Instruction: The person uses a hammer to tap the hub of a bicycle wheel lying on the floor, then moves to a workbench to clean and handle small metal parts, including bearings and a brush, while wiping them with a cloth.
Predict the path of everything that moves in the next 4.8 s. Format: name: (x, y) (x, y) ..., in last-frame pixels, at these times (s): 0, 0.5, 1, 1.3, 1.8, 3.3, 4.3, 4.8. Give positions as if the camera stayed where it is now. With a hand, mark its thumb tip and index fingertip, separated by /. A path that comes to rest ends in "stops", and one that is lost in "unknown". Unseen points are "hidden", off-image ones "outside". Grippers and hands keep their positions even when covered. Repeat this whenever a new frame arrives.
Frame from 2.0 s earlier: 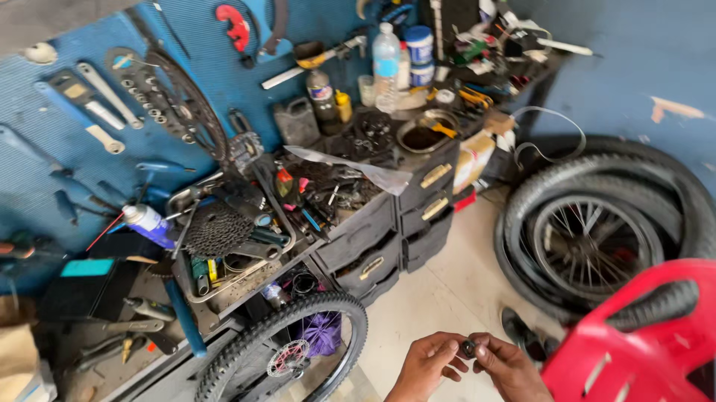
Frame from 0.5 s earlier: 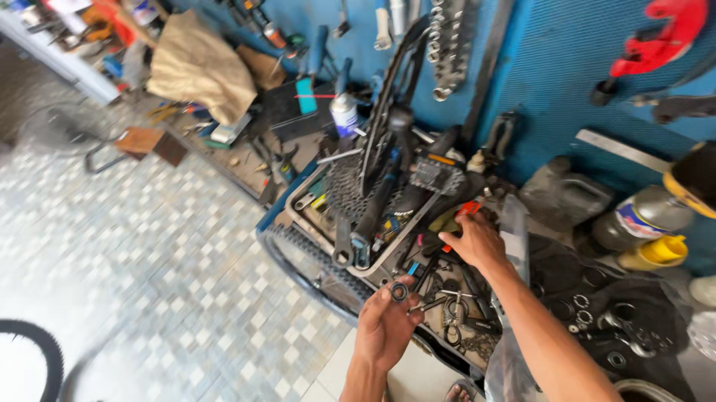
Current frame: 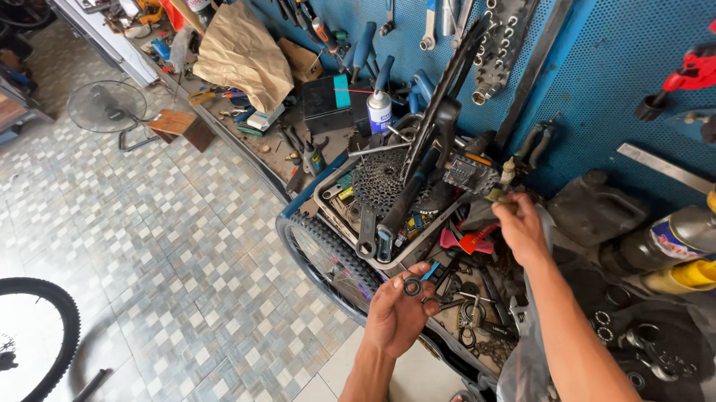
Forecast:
small round metal bearing: (412, 287) (406, 289) (420, 285) (445, 285) hidden hidden (435, 308) (434, 307)
dirty green and grey cloth: (502, 202) (507, 228) (504, 256) (479, 287) (453, 285) (450, 266) (511, 281) (497, 287)
left hand: (398, 280)/(412, 281) (391, 281)/(406, 286) (405, 285)/(427, 275) (432, 282)/(445, 280) (435, 283)/(452, 284) (451, 280)/(448, 275) (419, 315)/(429, 308) (450, 304)/(442, 290)
right hand: (495, 206)/(500, 200) (531, 219)/(523, 195) (537, 233)/(523, 231) (514, 275)/(493, 259) (454, 278)/(462, 271) (471, 259)/(462, 258) (538, 264)/(526, 255) (523, 279)/(499, 266)

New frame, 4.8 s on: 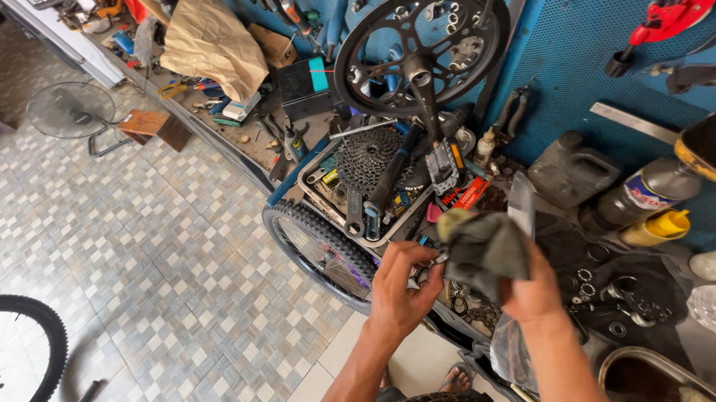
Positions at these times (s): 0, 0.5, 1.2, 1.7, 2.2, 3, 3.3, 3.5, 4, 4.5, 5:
small round metal bearing: (423, 271) hidden hidden (439, 251) (435, 251) (429, 252) (418, 255) (411, 258) (394, 263) (379, 261) (389, 264)
dirty green and grey cloth: (483, 250) (444, 254) (466, 278) (445, 263) (437, 283) (434, 279) (433, 276) (434, 274) (434, 276) (438, 231) (441, 228)
left hand: (438, 267)/(430, 254) (443, 261)/(439, 245) (442, 266)/(452, 248) (436, 276)/(432, 263) (420, 254)/(418, 273) (418, 265)/(425, 256) (421, 262)/(424, 255) (422, 262)/(425, 256) (380, 251)/(386, 253) (362, 260)/(375, 261) (372, 266)/(391, 262)
right hand: (507, 238)/(483, 229) (462, 237)/(442, 245) (468, 269)/(462, 249) (438, 260)/(443, 249) (428, 254)/(428, 257) (428, 257)/(439, 256) (431, 247)/(442, 254) (433, 249)/(441, 256) (440, 269)/(445, 253) (436, 246)/(444, 228) (417, 276)/(414, 242)

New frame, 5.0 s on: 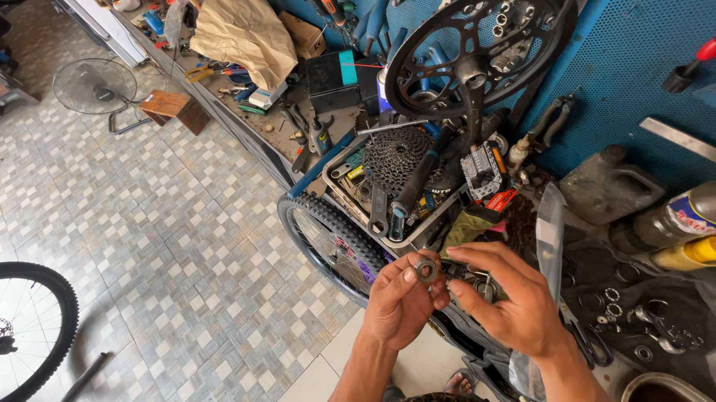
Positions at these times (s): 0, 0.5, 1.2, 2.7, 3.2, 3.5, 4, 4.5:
small round metal bearing: (425, 270) (440, 268) (542, 314) (513, 325) (517, 316) (522, 315) (514, 321) (512, 318)
left hand: (408, 271)/(426, 268) (423, 266)/(439, 266) (530, 326)/(535, 315) (528, 358)/(524, 316) (522, 356)/(518, 313) (523, 349)/(519, 313) (525, 352)/(523, 318) (515, 336)/(517, 312)
right hand: (455, 286)/(455, 250) (457, 305)/(465, 264) (546, 330)/(562, 303) (513, 323)/(504, 332) (508, 326)/(512, 321) (516, 326)/(532, 307) (513, 325)/(504, 323) (518, 317)/(512, 329)

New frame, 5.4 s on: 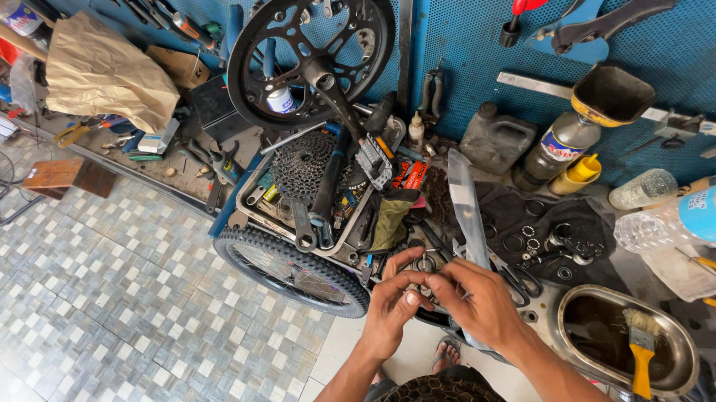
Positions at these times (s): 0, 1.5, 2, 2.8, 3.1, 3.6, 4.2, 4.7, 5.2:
small round metal bearing: (423, 289) (422, 269) (424, 269) (428, 273) (429, 274) (427, 283) (496, 267) (535, 272) (568, 276)
small round metal bearing: (564, 272) (564, 272) (564, 272) (564, 272) (564, 272) (564, 272) (569, 272) (594, 266) (604, 253)
left hand: (413, 295)/(433, 282) (424, 279)/(424, 270) (427, 276)/(424, 269) (430, 280)/(427, 274) (431, 281)/(428, 275) (430, 281)/(428, 283) (493, 259)/(500, 266) (560, 276)/(559, 267) (557, 253)/(554, 249)
right hand: (434, 282)/(439, 280) (436, 281)/(435, 274) (437, 276)/(438, 268) (440, 280)/(443, 273) (442, 281)/(445, 275) (464, 288)/(466, 277) (568, 278)/(580, 271) (589, 279)/(597, 264) (602, 270)/(603, 245)

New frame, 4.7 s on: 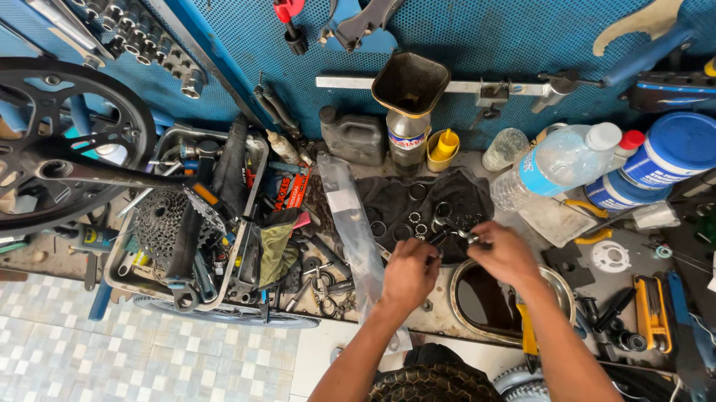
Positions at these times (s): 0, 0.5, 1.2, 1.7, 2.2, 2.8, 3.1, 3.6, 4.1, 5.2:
small round metal bearing: (411, 265) (452, 252) stops
small round metal bearing: (473, 238) (457, 236) outside outside outside outside outside outside outside (373, 396)
left hand: (436, 262)/(433, 254) (422, 245)/(423, 239) outside outside outside outside outside outside outside (374, 393)/(383, 391)
right hand: (471, 251)/(478, 233) (460, 253)/(457, 227) outside outside outside outside outside outside outside outside/(370, 394)

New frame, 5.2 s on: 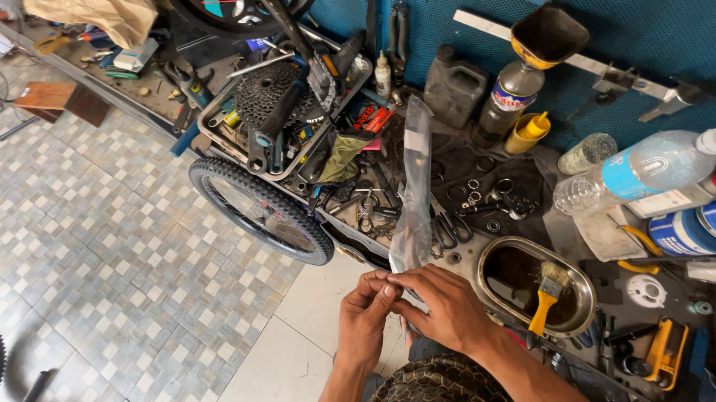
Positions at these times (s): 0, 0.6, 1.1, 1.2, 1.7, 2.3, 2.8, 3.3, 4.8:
small round metal bearing: (393, 284) (416, 278) (505, 215) hidden hidden hidden hidden hidden hidden
left hand: (389, 288)/(396, 292) (409, 286)/(412, 280) (390, 285)/(395, 279) (392, 284)/(397, 278) (428, 284)/(432, 279) (452, 277)/(452, 256) (412, 273)/(413, 264) (354, 300)/(354, 297) (546, 233)/(545, 237)
right hand: (393, 307)/(393, 277) (414, 292)/(411, 266) (497, 219)/(517, 215) (488, 225)/(504, 217) (484, 228)/(501, 222) (495, 243)/(498, 229) (416, 280)/(414, 250) (302, 354)/(292, 320) outside

